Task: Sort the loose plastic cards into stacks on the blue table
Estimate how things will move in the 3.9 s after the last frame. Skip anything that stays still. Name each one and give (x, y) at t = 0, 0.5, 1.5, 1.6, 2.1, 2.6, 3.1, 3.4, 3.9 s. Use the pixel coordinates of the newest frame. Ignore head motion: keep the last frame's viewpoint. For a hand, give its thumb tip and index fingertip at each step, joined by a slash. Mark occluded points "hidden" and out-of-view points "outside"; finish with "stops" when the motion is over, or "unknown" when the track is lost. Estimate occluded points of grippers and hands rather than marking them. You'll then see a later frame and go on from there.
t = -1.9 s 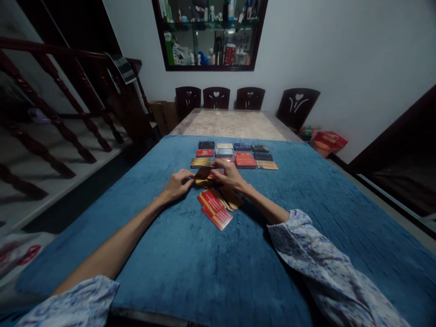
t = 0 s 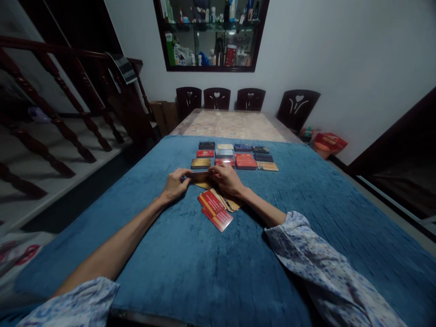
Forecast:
gold patterned card: (200, 176) (201, 174) (202, 176) (202, 176) (202, 178) (202, 174) (201, 166) (201, 164) (200, 162)
left hand: (189, 179)/(193, 175) (190, 180)/(192, 171) (194, 184)/(194, 170) (194, 184)/(195, 170) (194, 185)/(196, 173) (194, 180)/(197, 170) (192, 173)/(195, 164) (192, 170)/(196, 162) (193, 168)/(195, 163)
right hand: (214, 175)/(207, 172) (213, 177)/(208, 170) (212, 182)/(208, 168) (212, 183)/(208, 168) (212, 184)/(209, 173) (212, 181)/(210, 171) (209, 173)/(210, 166) (209, 170)/(210, 165) (211, 167)/(209, 164)

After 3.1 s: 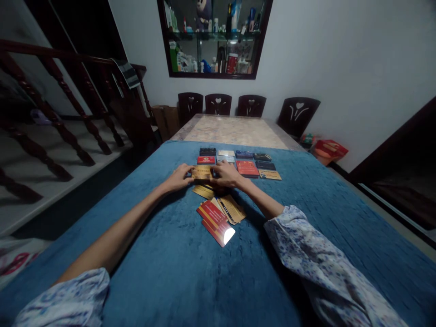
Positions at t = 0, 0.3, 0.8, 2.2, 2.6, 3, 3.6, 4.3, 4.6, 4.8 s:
left hand: (193, 180)/(196, 170) (193, 177)/(196, 168) (193, 175)/(196, 169) (194, 175)/(195, 173) (193, 175)/(194, 167) (193, 175)/(196, 169) (209, 186)/(215, 184) (211, 205)/(231, 205) (216, 206)/(238, 204) (225, 203)/(239, 203)
right hand: (210, 180)/(211, 173) (210, 177)/(211, 171) (212, 174)/(210, 170) (211, 175)/(210, 171) (211, 172)/(208, 164) (217, 171)/(213, 167) (229, 185)/(226, 184) (242, 199)/(237, 199) (242, 199)/(238, 198) (240, 204)/(238, 200)

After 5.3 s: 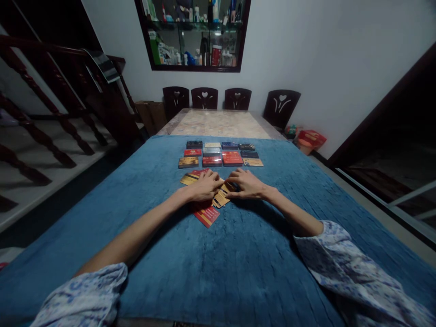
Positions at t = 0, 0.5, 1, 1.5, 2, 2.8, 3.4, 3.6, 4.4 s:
tan card with printed text: (223, 191) (225, 189) (225, 187) (228, 183) (231, 177) stops
left hand: (218, 190)/(225, 188) (215, 189)/(224, 189) (217, 187)/(224, 189) (213, 181)/(226, 182) (218, 176)/(227, 174) (217, 177)/(224, 172) (220, 180)/(221, 177) (221, 182)/(221, 177) (223, 183)/(223, 178)
right hand: (225, 197)/(226, 187) (227, 198)/(227, 187) (231, 193)/(230, 191) (239, 182)/(234, 184) (240, 174)/(235, 174) (237, 184)/(232, 173) (236, 184)/(231, 172) (237, 183)/(232, 172) (240, 181)/(234, 172)

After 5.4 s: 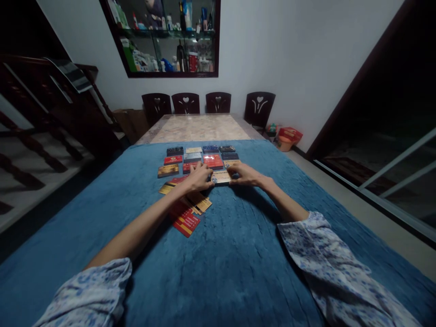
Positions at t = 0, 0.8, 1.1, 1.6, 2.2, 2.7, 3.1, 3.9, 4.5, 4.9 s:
tan card with printed text: (221, 177) (230, 165) stops
left hand: (213, 184)/(212, 177) (223, 171)/(221, 168) (224, 169)/(224, 166) (225, 167)/(225, 166) (224, 169)/(225, 167) (224, 169)/(224, 166) (225, 169)/(226, 166) (217, 167)/(223, 167) (202, 176)/(208, 176) (188, 182)/(190, 183)
right hand: (230, 183)/(229, 178) (239, 171)/(238, 167) (241, 168)/(240, 165) (242, 168)/(238, 163) (243, 168)/(238, 164) (242, 168)/(238, 167) (242, 166)/(238, 166) (241, 164)/(238, 165) (224, 171)/(219, 173) (211, 177)/(207, 179)

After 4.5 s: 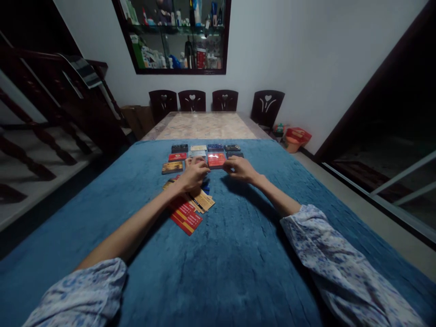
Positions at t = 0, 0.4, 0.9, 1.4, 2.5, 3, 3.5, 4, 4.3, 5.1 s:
gold card with black stripe: (169, 185) (169, 185) (169, 185) (174, 189) (177, 186) (176, 184) (177, 181) (177, 180) (177, 177) (174, 183)
left hand: (206, 174)/(211, 175) (191, 180)/(194, 180) (174, 185)/(180, 185) (167, 190)/(175, 183) (170, 186)/(175, 185) (168, 184)/(174, 184) (170, 184)/(175, 182) (173, 186)/(177, 183) (172, 185)/(175, 182) (169, 184)/(173, 174)
right hand: (228, 170)/(223, 172) (215, 175)/(211, 178) (201, 179)/(196, 181) (189, 188)/(184, 188) (190, 186)/(186, 185) (190, 181)/(187, 182) (192, 183)/(189, 185) (189, 184)/(186, 184) (188, 180)/(187, 181) (188, 179)/(186, 178)

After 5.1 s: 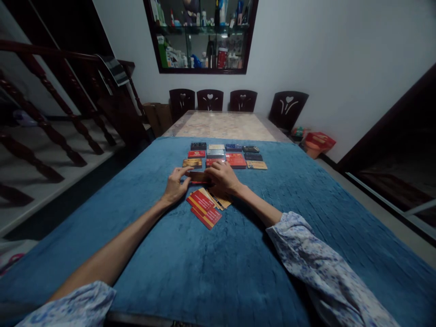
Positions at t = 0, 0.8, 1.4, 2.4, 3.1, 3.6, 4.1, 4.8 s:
gold card with black stripe: (198, 177) (198, 176) (198, 176) (200, 178) (194, 166) (192, 162) stops
left hand: (188, 178)/(193, 169) (187, 181)/(193, 172) (190, 183)/(193, 170) (192, 184)/(196, 173) (186, 173)/(191, 164) (185, 168)/(189, 161) stops
right hand: (207, 175)/(204, 174) (210, 181)/(202, 170) (209, 182)/(203, 168) (208, 185)/(207, 174) (202, 173)/(203, 164) (200, 168)/(201, 163) stops

